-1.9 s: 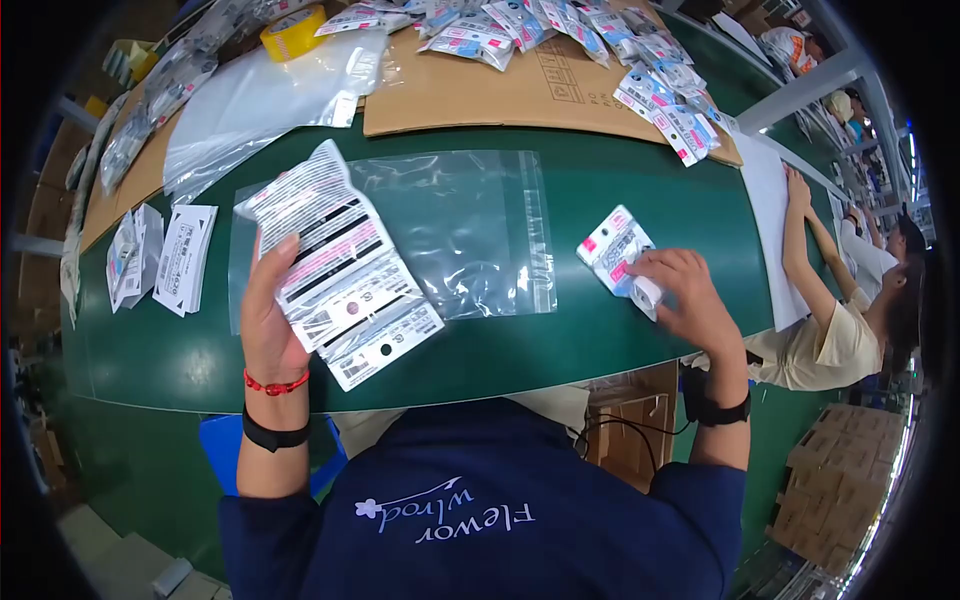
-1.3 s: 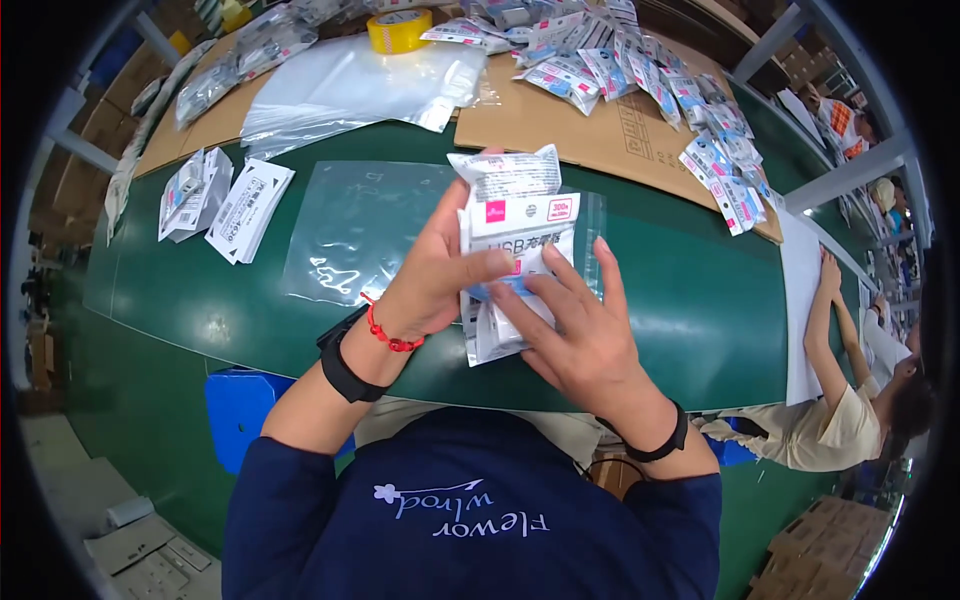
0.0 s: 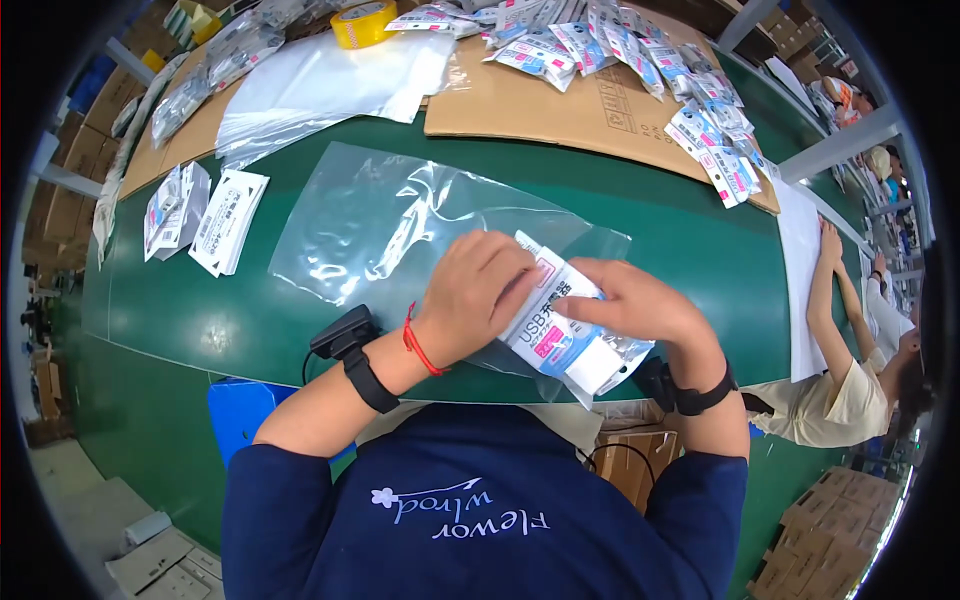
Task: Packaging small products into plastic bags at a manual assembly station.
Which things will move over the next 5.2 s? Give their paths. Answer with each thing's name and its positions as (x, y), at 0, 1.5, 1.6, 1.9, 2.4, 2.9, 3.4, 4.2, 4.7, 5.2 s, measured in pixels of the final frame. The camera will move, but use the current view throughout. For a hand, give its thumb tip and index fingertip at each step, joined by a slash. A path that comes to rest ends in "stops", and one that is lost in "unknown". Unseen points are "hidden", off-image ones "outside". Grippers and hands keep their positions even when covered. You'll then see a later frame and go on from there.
clear plastic bag: (435, 240) (312, 277) (311, 275) (355, 269) (412, 273) (431, 277) (452, 284) stops
bunch of USB charger packets: (573, 322) (404, 273) (400, 268) (399, 247) (380, 251) (338, 234) stops
bunch of USB charger packets: hidden hidden hidden hidden hidden hidden (548, 45) (504, 136) (484, 126) (515, 192)
left hand: (532, 274)/(526, 268) (450, 325)/(473, 321) (452, 324)/(479, 319) (510, 344)/(541, 353) (582, 425)/(595, 433) (353, 237)/(396, 214) (410, 245)/(426, 234) (507, 153)/(513, 149) (422, 117)/(446, 110) (480, 168)/(488, 163)
right hand: (558, 306)/(556, 291) (381, 252)/(384, 260) (378, 251)/(381, 258) (385, 218)/(383, 218) (407, 246)/(414, 226) (416, 272)/(402, 215) (536, 71)/(534, 46) (546, 137)/(508, 108) (543, 120)/(544, 88) (525, 125)/(496, 103)

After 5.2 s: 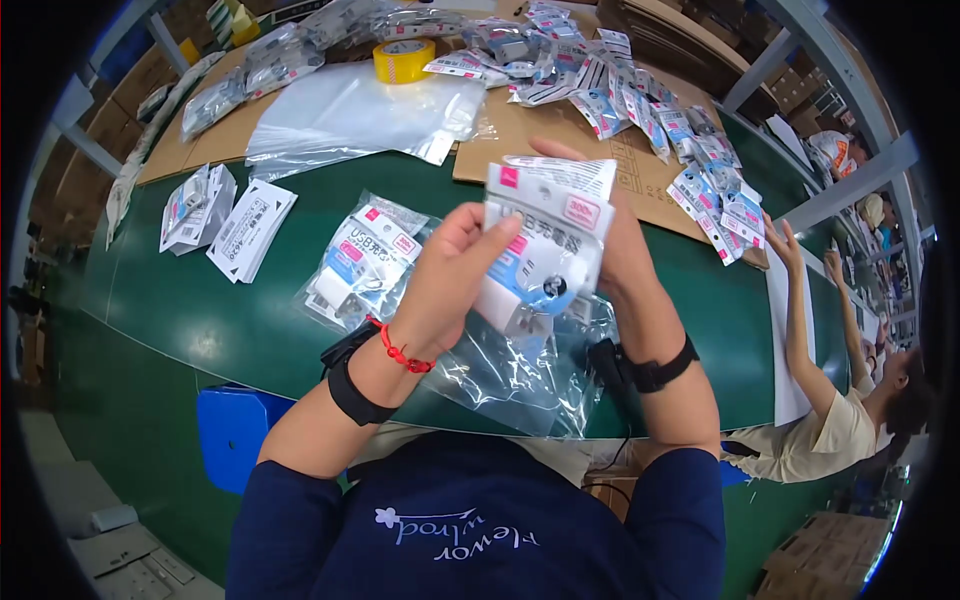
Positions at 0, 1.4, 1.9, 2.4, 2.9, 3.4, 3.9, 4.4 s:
clear plastic bag: (458, 322) (469, 314) (457, 307) (464, 321) (463, 303) (450, 303) (454, 322) (456, 312)
bunch of USB charger packets: (365, 265) (365, 265) (364, 268) (361, 279) (335, 267) hidden hidden hidden
bunch of USB charger packets: (543, 243) (634, 398) (574, 361) (436, 294) (422, 266) (372, 259) stops
bunch of USB charger packets: hidden hidden hidden hidden hidden hidden (711, 199) (621, 189)
left hand: (511, 218)/(516, 214) (556, 356)/(545, 351) (546, 393)/(557, 379) (576, 426)/(586, 412) (577, 431)/(580, 420) (545, 385)/(561, 338) (444, 308)/(442, 250) (542, 383)/(562, 337)
right hand: (554, 184)/(529, 160) (630, 358)/(618, 339) (561, 349)/(550, 333) (445, 264)/(433, 256) (468, 262)/(462, 271) (426, 277)/(420, 273) (721, 211)/(727, 197) (642, 172)/(668, 169)

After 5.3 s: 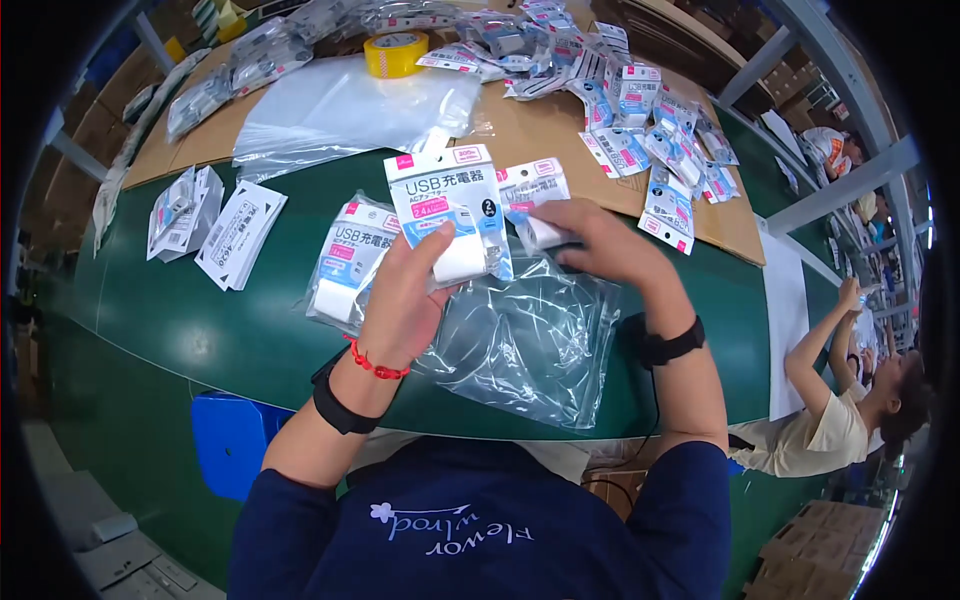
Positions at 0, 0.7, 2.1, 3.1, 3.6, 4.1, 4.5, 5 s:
bunch of USB charger packets: (453, 213) (504, 218) (430, 317) (507, 299) (677, 286) (603, 387) (594, 398) (526, 356)
left hand: (444, 219)/(458, 204) (493, 263)/(497, 228) (384, 283)/(416, 248) (486, 252)/(482, 201) (552, 370)/(547, 363) (548, 380)/(555, 374) (548, 389)/(555, 383) (560, 444)/(567, 450)
right hand: (551, 232)/(534, 192) (526, 273)/(564, 194) (628, 214)/(622, 182) (537, 337)/(532, 272) (701, 276)/(684, 260) (592, 379)/(585, 372) (585, 391)/(573, 376) (538, 332)/(521, 327)

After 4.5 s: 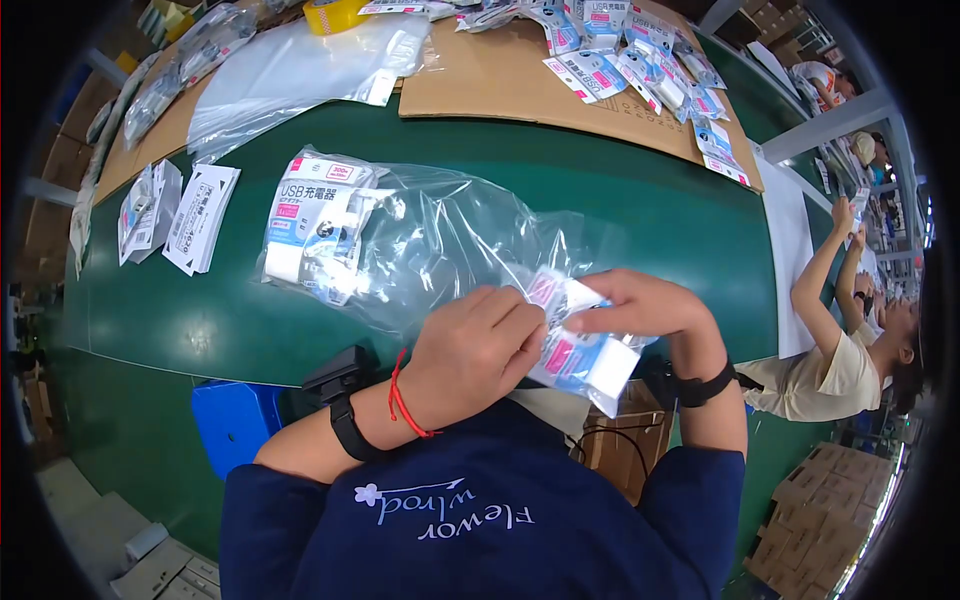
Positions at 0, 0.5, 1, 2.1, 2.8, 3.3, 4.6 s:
clear plastic bag: (435, 247) (415, 267) (416, 277) (477, 283) (477, 283) (477, 283) (440, 272)
bunch of USB charger packets: (582, 337) (491, 295) (429, 281) (394, 235) stops
bunch of USB charger packets: hidden hidden hidden (547, 93) (432, 203) (462, 217) (634, 344)
left hand: (530, 330)/(535, 323) (551, 392)/(562, 397) (563, 391)/(575, 399) (503, 279)/(505, 233) (422, 186)/(453, 161) (434, 212)/(461, 184) (520, 335)/(510, 333)
right hand: (575, 330)/(562, 314) (514, 267)/(498, 264) (487, 272)/(488, 259) (545, 136)/(545, 113) (630, 79)/(628, 70) (529, 285)/(514, 269) (657, 301)/(646, 266)

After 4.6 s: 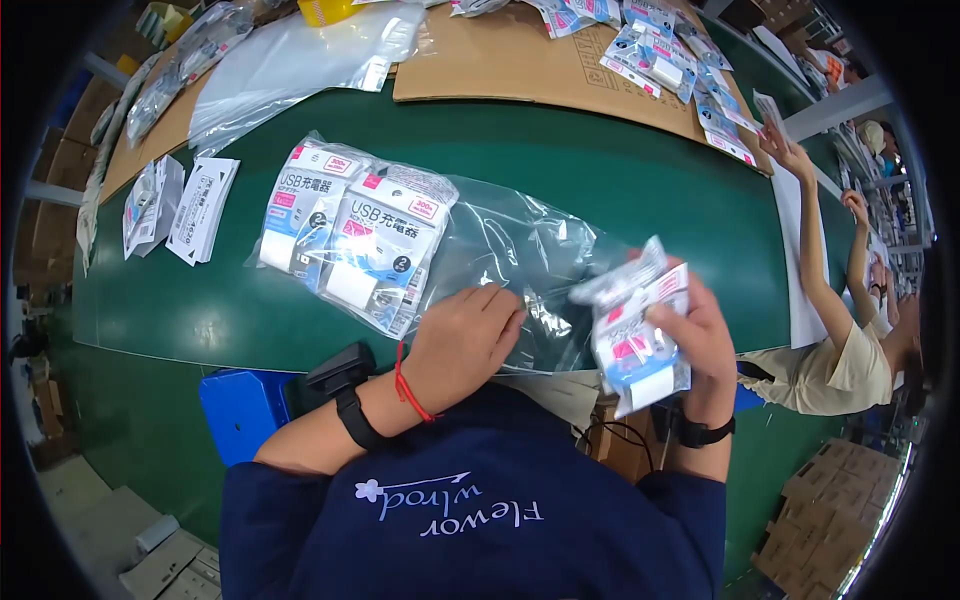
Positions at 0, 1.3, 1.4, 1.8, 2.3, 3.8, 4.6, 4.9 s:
clear plastic bag: (435, 255) (397, 253) (392, 253) (382, 254) (386, 246) (398, 256) (453, 277) (453, 277)
bunch of USB charger packets: (384, 247) (373, 260) (366, 275) (353, 278) hidden hidden hidden hidden
bunch of USB charger packets: (638, 330) (452, 270) (436, 257) (430, 249) (381, 243) (370, 219) stops
stack of white printed labels: (202, 208) (202, 208) (202, 208) (202, 208) (202, 208) (205, 191) (651, 191) (660, 183)
left hand: (519, 320)/(508, 317) (549, 393)/(567, 368) (551, 390)/(570, 364) (538, 387)/(555, 358) (555, 390)/(564, 360) (219, 204)/(213, 195) (509, 244)/(569, 201) (495, 256)/(530, 209)
right hand: (660, 284)/(650, 249) (483, 242)/(476, 244) (474, 214)/(466, 215) (496, 276)/(496, 290) (421, 275)/(428, 289) (558, 319)/(541, 313) (683, 213)/(706, 179) (699, 215)/(711, 183)

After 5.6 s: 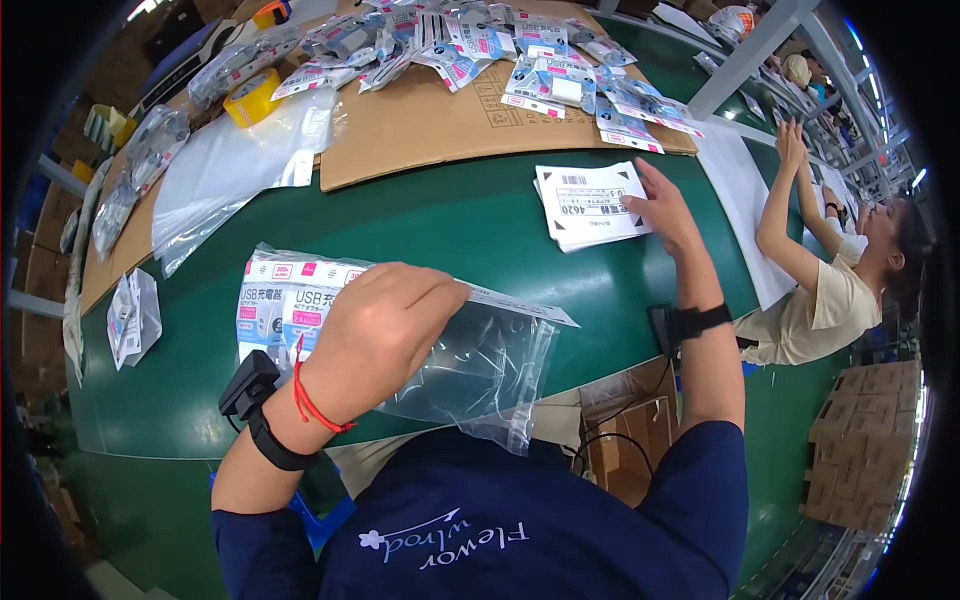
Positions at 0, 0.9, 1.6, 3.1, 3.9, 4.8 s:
clear plastic bag: (405, 345) (405, 345) (405, 345) (405, 345) (362, 333) (352, 332)
bunch of USB charger packets: (266, 303) (266, 303) (266, 303) (266, 303) (278, 300) (291, 293)
bunch of USB charger packets: (318, 307) (318, 307) (318, 307) (318, 307) (349, 359) (362, 358)
stack of white printed labels: (594, 204) (613, 193) stops
white printed label sheet: (502, 301) (487, 314) (495, 277) (614, 379) (357, 324) (353, 322)
left hand: (440, 315)/(457, 293) (430, 321)/(448, 300) (433, 263)/(441, 238) (354, 346)/(359, 320) (236, 343)/(231, 322) (231, 292)/(254, 277)
right hand: (625, 191)/(642, 162) (633, 260)/(600, 202) (560, 251)/(543, 212) (655, 348)/(660, 343) (426, 324)/(418, 299) (430, 315)/(427, 323)

